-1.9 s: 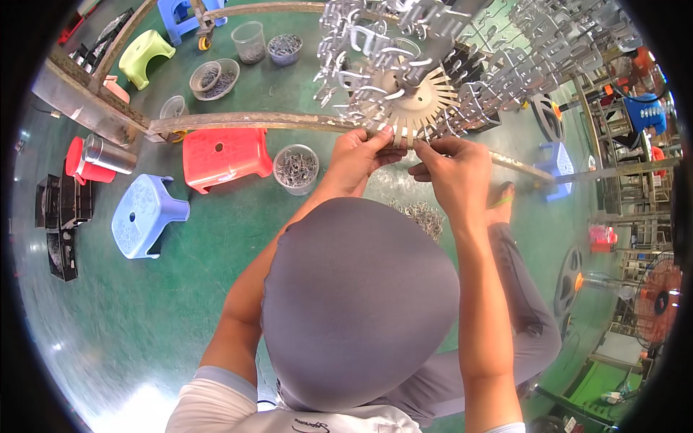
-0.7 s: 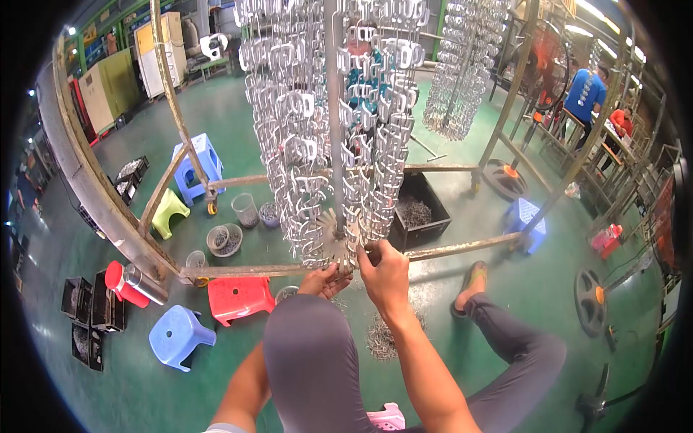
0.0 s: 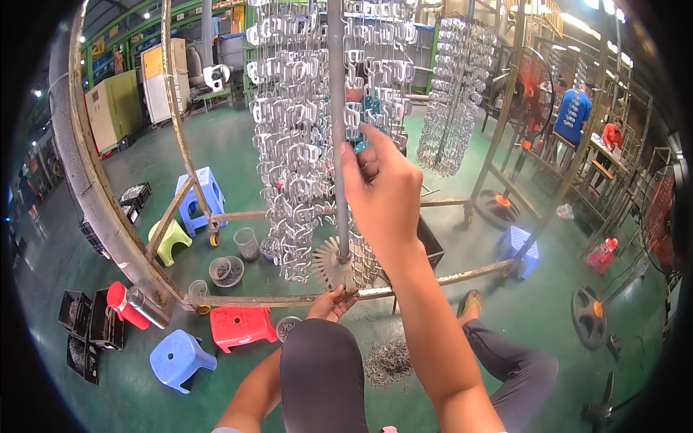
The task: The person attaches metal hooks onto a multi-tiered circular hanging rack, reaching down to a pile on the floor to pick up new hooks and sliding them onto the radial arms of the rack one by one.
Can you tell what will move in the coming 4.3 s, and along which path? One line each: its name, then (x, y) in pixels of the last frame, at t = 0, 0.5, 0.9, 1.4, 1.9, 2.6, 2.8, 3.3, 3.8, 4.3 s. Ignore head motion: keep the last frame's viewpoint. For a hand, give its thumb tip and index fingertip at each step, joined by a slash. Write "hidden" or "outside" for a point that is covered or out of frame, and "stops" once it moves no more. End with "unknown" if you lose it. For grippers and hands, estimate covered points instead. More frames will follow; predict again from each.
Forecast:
circular hanging rack of metal parts: (330, 135) (338, 174) (338, 209) (331, 211) (323, 166) (311, 167) (316, 212) (335, 212) (332, 231) (328, 252)
left hand: (340, 285)/(344, 288) (341, 285)/(346, 286) (348, 287)/(356, 287) (337, 292)/(342, 285) (332, 305)/(333, 316) (327, 316)/(329, 307) (338, 317)/(336, 307) (336, 299)/(335, 296) (332, 320)/(328, 309) (329, 328)/(325, 319)
right hand: (348, 154)/(358, 138) (383, 164)/(391, 155) (346, 299)/(353, 285) (323, 279)/(329, 272) (338, 302)/(334, 302) (341, 322)/(352, 311) (342, 323)/(350, 312) (347, 302)/(352, 292) (334, 322)/(340, 320) (335, 333)/(339, 330)

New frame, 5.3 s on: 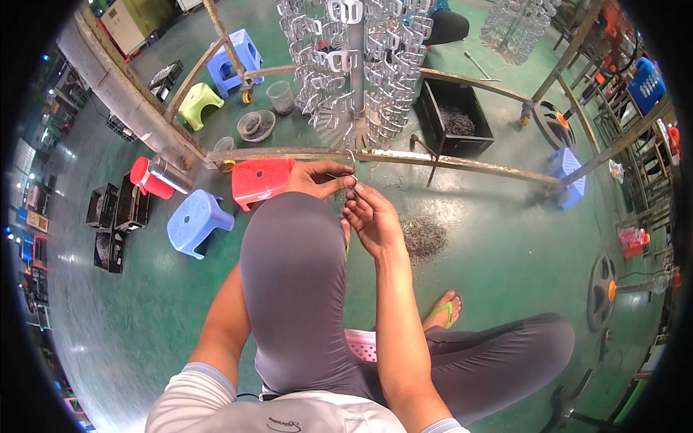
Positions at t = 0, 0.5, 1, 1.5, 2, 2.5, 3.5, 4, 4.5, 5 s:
small metal wire hook: hidden hidden hidden hidden hidden hidden (410, 265) (356, 172) (349, 174) (351, 170)
left hand: (349, 184)/(351, 174) (343, 172)/(344, 165) (339, 171)/(340, 167) (345, 170)/(342, 166) (352, 163)/(352, 157) (350, 157)/(353, 149) (346, 161)/(349, 153) (343, 167)/(347, 159) (342, 179)/(343, 163) (351, 178)/(350, 173)
right hand: (360, 186)/(351, 182) (353, 183)/(350, 178) (345, 188)/(348, 179) (351, 175)/(353, 168) (388, 183)/(397, 173) (419, 272)/(421, 272) (401, 273)/(409, 272) (359, 183)/(362, 174) (351, 177)/(355, 173) (352, 169)/(358, 168)

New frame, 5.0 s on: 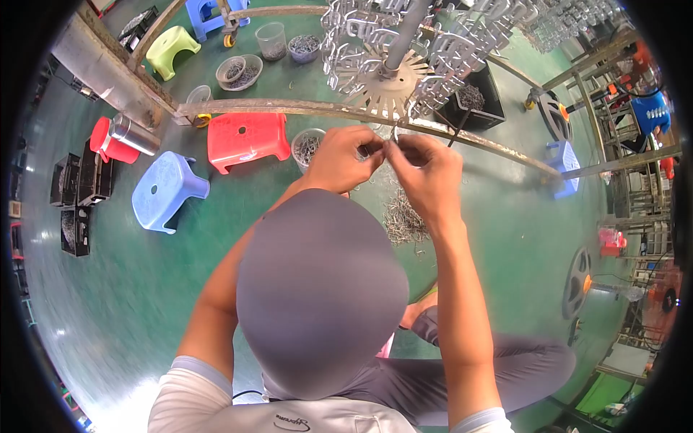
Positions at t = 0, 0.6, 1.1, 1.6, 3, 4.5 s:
circular hanging rack of metal parts: (406, 52) (401, 50) (399, 55) (403, 57) outside outside
small metal wire hook: (388, 144) (400, 119) (397, 122) (398, 122) hidden hidden
left hand: (385, 153)/(382, 146) (382, 121)/(381, 126) (376, 104)/(384, 113) (381, 110)/(386, 117) (378, 113)/(386, 116) (379, 122)/(387, 127)
right hand: (394, 145)/(399, 143) (407, 116)/(412, 115) (404, 114)/(409, 116) (404, 114)/(409, 120) (484, 31)/(499, 18) (405, 142)/(411, 156)

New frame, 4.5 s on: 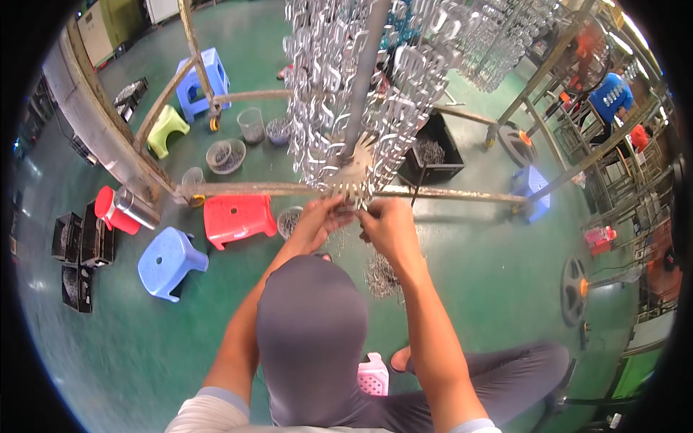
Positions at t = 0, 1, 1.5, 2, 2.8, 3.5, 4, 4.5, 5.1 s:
circular hanging rack of metal parts: (366, 97) (361, 92) (361, 92) (361, 92) (361, 92) (361, 92) (361, 92) (361, 92) (348, 135)
left hand: (341, 198)/(349, 200) (353, 218)/(356, 209) (359, 224)/(360, 210) (363, 218)/(364, 209) (360, 226)/(368, 219) (354, 239)/(355, 232) (350, 220)/(348, 210) (353, 209)/(350, 202) (335, 180)/(344, 182)
right hand: (360, 212)/(367, 222) (368, 232)/(371, 222) (369, 233)/(372, 229) (370, 231)/(374, 226) (362, 240)/(362, 234) (360, 232)/(362, 230) (352, 209)/(357, 207) (354, 194)/(363, 194) (361, 188)/(367, 188)

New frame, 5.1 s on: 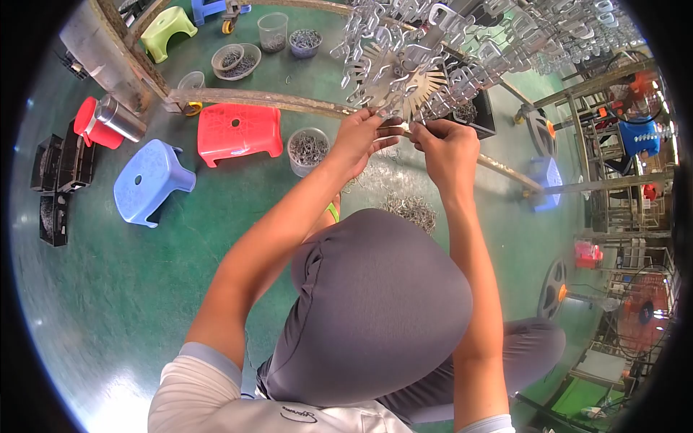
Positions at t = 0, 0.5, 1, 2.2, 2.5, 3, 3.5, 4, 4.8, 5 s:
circular hanging rack of metal parts: (422, 60) (429, 67) (429, 71) (378, 55) stops
left hand: (384, 108)/(391, 113) (389, 118)/(398, 123) (388, 123)/(396, 125) (369, 228)/(367, 221) (393, 246)/(395, 240) (396, 258)/(396, 255) (398, 254)/(397, 251) (401, 249)/(400, 244) (408, 254)/(402, 255) (407, 249)/(405, 248)
right hand: (419, 127)/(423, 128) (420, 139)/(423, 139) (416, 141)/(419, 144) (440, 178)/(444, 169) (455, 170)/(455, 157) (466, 167)/(461, 155) (465, 170)/(462, 161) (464, 171)/(462, 165) (465, 168)/(465, 166) (467, 162)/(467, 162)

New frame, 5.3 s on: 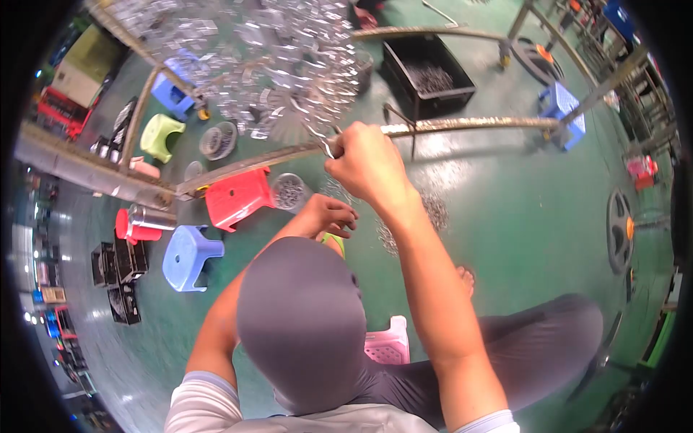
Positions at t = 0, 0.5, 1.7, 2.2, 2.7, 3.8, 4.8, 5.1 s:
circular hanging rack of metal parts: (276, 60) (253, 2) outside outside outside outside (222, 11) (233, 35)
small metal wire hook: (351, 222) (148, 121) (114, 63) hidden hidden hidden hidden hidden
left hand: (353, 216)/(354, 219) (132, 116)/(153, 111) (92, 77)/(122, 66) unknown
right hand: (341, 159)/(347, 158) (309, 187)/(316, 183) (185, 114)/(201, 96) (197, 112)/(214, 92) (130, 74)/(165, 41) unknown

